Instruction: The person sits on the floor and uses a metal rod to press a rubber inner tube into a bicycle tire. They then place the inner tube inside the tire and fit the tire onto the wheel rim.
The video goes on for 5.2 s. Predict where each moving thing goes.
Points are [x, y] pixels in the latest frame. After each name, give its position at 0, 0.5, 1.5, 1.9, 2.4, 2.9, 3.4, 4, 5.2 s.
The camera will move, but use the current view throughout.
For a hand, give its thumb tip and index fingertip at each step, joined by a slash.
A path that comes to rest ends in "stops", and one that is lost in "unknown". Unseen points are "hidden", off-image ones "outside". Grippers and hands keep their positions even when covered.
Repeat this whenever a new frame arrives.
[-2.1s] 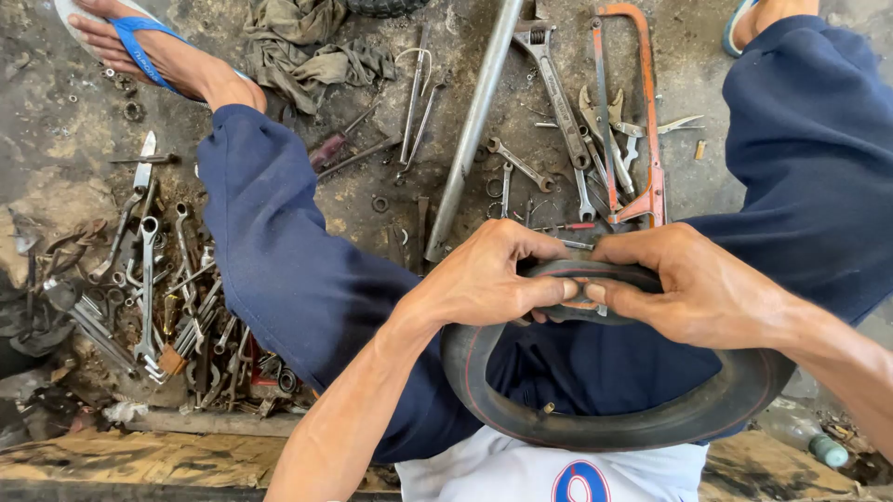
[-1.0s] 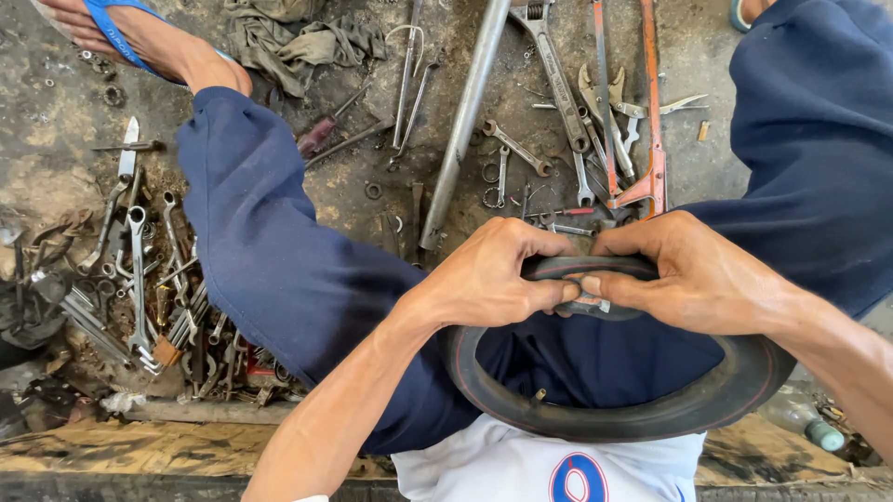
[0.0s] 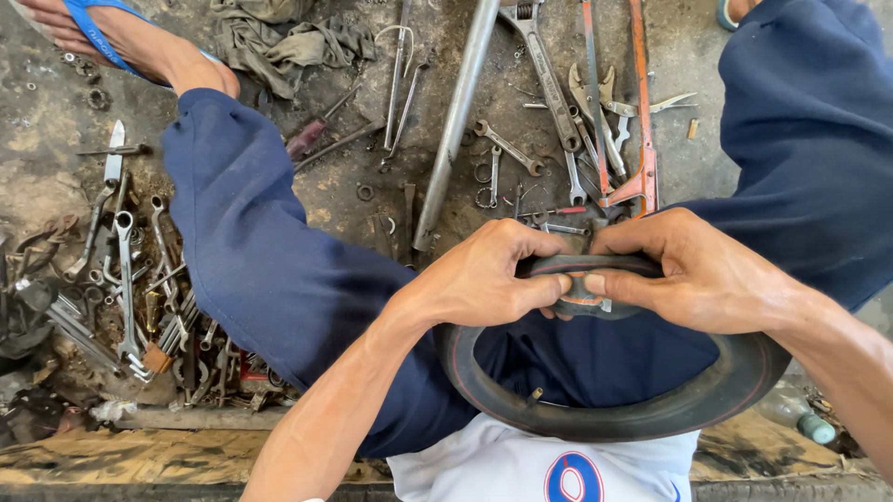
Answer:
black rubber inner tube: [586, 266] [587, 259] [577, 249] [580, 254] [573, 255] [555, 248] [552, 270] [546, 259] [557, 256]
left hand: [553, 290]/[569, 295] [562, 276]/[571, 283] [546, 263]/[551, 276] [549, 269]/[555, 279] [545, 273]/[552, 280] [526, 283]/[526, 244] [525, 265]/[529, 273] [525, 260]/[523, 269] [521, 256]/[526, 264]
right hand: [597, 289]/[597, 300] [594, 281]/[590, 288] [565, 280]/[561, 256] [585, 283]/[588, 280] [584, 281]/[590, 283] [579, 263]/[564, 249] [567, 283]/[568, 281] [553, 270]/[558, 278] [567, 279]/[557, 255]

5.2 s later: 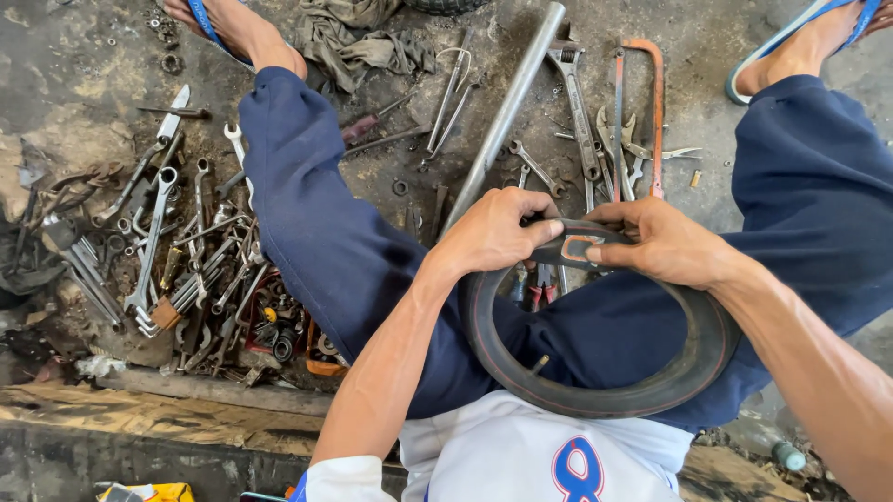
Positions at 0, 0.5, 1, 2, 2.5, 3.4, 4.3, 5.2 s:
black rubber inner tube: [578, 238] [573, 232] [572, 239] [592, 240] [581, 238] [496, 165] [483, 158] [485, 177]
left hand: [550, 230]/[552, 240] [569, 250]/[549, 248] [562, 257]/[540, 253] [571, 254]/[567, 257] [564, 245]/[563, 249] [468, 161]/[463, 153] [457, 151]/[462, 145] [493, 209]/[480, 177]
right hand: [582, 262]/[574, 243] [591, 256]/[583, 240] [591, 261]/[573, 228] [605, 269]/[595, 255] [601, 261]/[597, 253] [524, 178]/[531, 186] [500, 167]/[511, 165] [499, 179]/[498, 158]

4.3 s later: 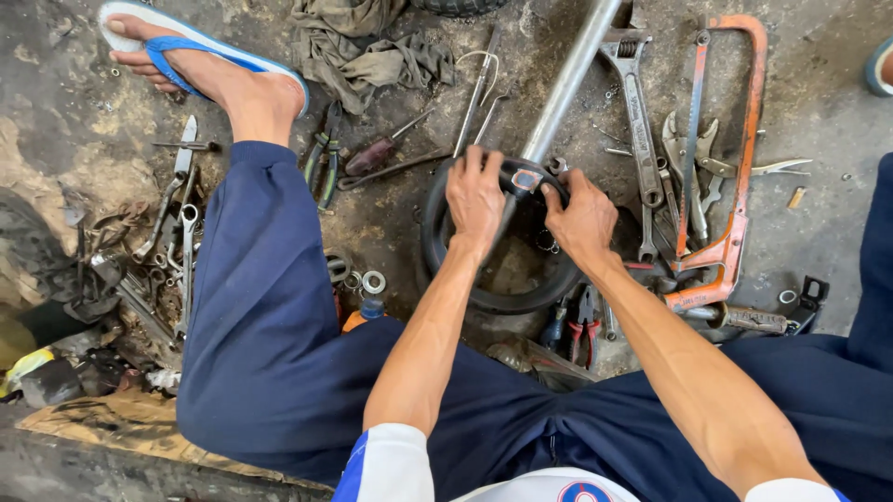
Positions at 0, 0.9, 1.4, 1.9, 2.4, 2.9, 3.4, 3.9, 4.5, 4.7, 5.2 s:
black rubber inner tube: [525, 179] [525, 207] [535, 309] [534, 362] [528, 336] [547, 298] [543, 299] [544, 302] [545, 305] [548, 307] [548, 319]
long silver metal pipe: [553, 114] [541, 156] [562, 244] [566, 274] [543, 289] [544, 274] [543, 274] [541, 275] [542, 278] [548, 278] [549, 288]
left hand: [492, 170]/[498, 166] [531, 249]/[519, 206] [538, 371]/[527, 317] [572, 396]/[528, 344] [555, 365]/[524, 331] [523, 302]/[526, 303] [521, 294]/[519, 281] [518, 298]/[512, 298] [520, 302]/[520, 294] [523, 302]/[526, 298] [538, 313]/[545, 298]
right hand: [546, 190]/[561, 184] [542, 212]/[543, 181] [554, 320]/[535, 273] [554, 355]/[551, 346] [545, 346]/[543, 343] [556, 299]/[553, 300] [565, 298]/[558, 300] [569, 306]/[565, 296] [569, 311]/[566, 306] [567, 312]/[560, 306] [551, 316]/[549, 295]

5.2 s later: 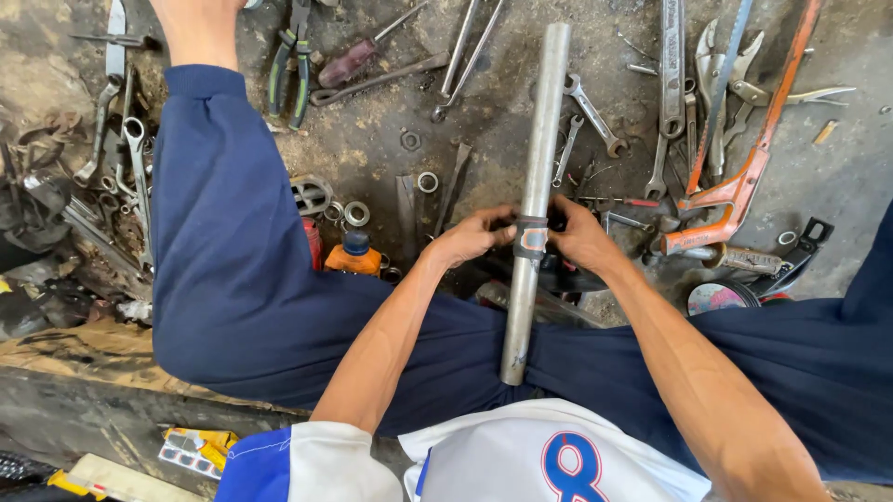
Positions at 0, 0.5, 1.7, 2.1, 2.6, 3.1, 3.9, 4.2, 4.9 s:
black rubber inner tube: [532, 238] [533, 229] [531, 212] [529, 213] [527, 214] [510, 208] [529, 201] [526, 206] [524, 209]
long silver metal pipe: [534, 205] [534, 200] [533, 190] [533, 188] [532, 194] [513, 187] [533, 181] stops
thin flat metal tire lever: [462, 39] [462, 39] [462, 39] [462, 39] outside [518, 120] [473, 204] [484, 203] [492, 201]
left hand: [521, 233]/[529, 216] [525, 226]/[533, 216] [523, 224]/[532, 204] [516, 210]/[528, 194] [522, 211]/[531, 198] [511, 204]/[522, 209] [517, 201]/[529, 213] stops
right hand: [534, 235]/[534, 213] [560, 231]/[572, 204] [644, 267]/[656, 291] [432, 160]/[442, 162] [438, 63]/[461, 62] [570, 183]/[550, 184] [529, 249]/[538, 250] stops

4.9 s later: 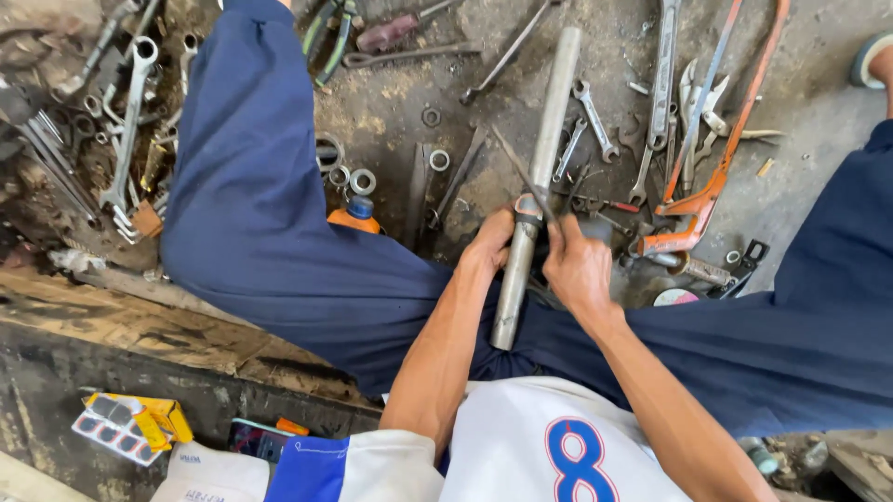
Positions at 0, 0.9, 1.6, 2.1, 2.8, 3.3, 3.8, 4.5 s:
black rubber inner tube: [529, 209] [535, 205] [539, 204] [537, 202] [535, 201] [544, 199] [551, 194] [552, 192]
long silver metal pipe: [536, 188] [539, 185] [543, 185] [543, 183] [539, 182] [548, 182] [553, 183] [555, 179]
left hand: [529, 199]/[535, 211] [529, 196]/[537, 204] [531, 199]/[541, 200] [531, 193]/[539, 204] [532, 196]/[540, 199] [539, 195]/[545, 193] [531, 196]/[538, 193] [532, 189]/[540, 186]

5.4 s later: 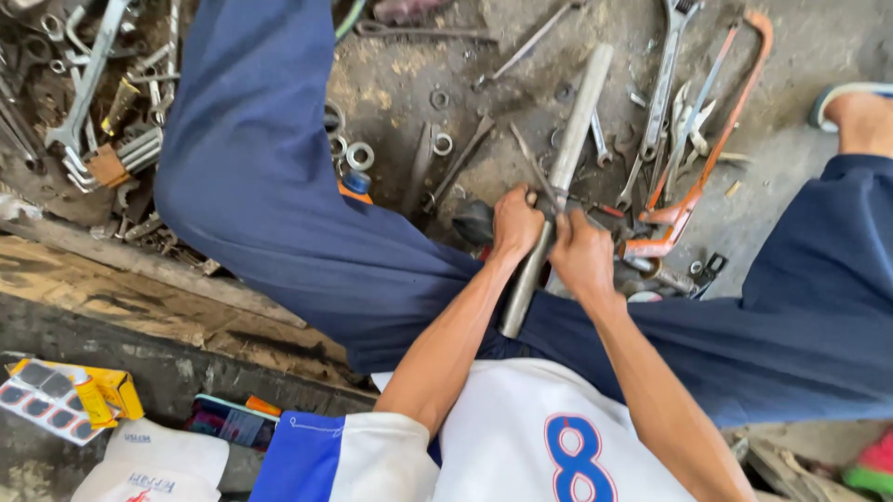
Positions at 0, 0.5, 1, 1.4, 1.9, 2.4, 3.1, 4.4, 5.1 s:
left hand: [531, 198]/[535, 202] [531, 198]/[538, 195] [526, 195]/[535, 189] [528, 195]/[532, 193] [526, 194]/[532, 193] [526, 191]/[533, 190] [524, 197]/[530, 196] [515, 200]/[504, 188] [517, 205]/[512, 198]

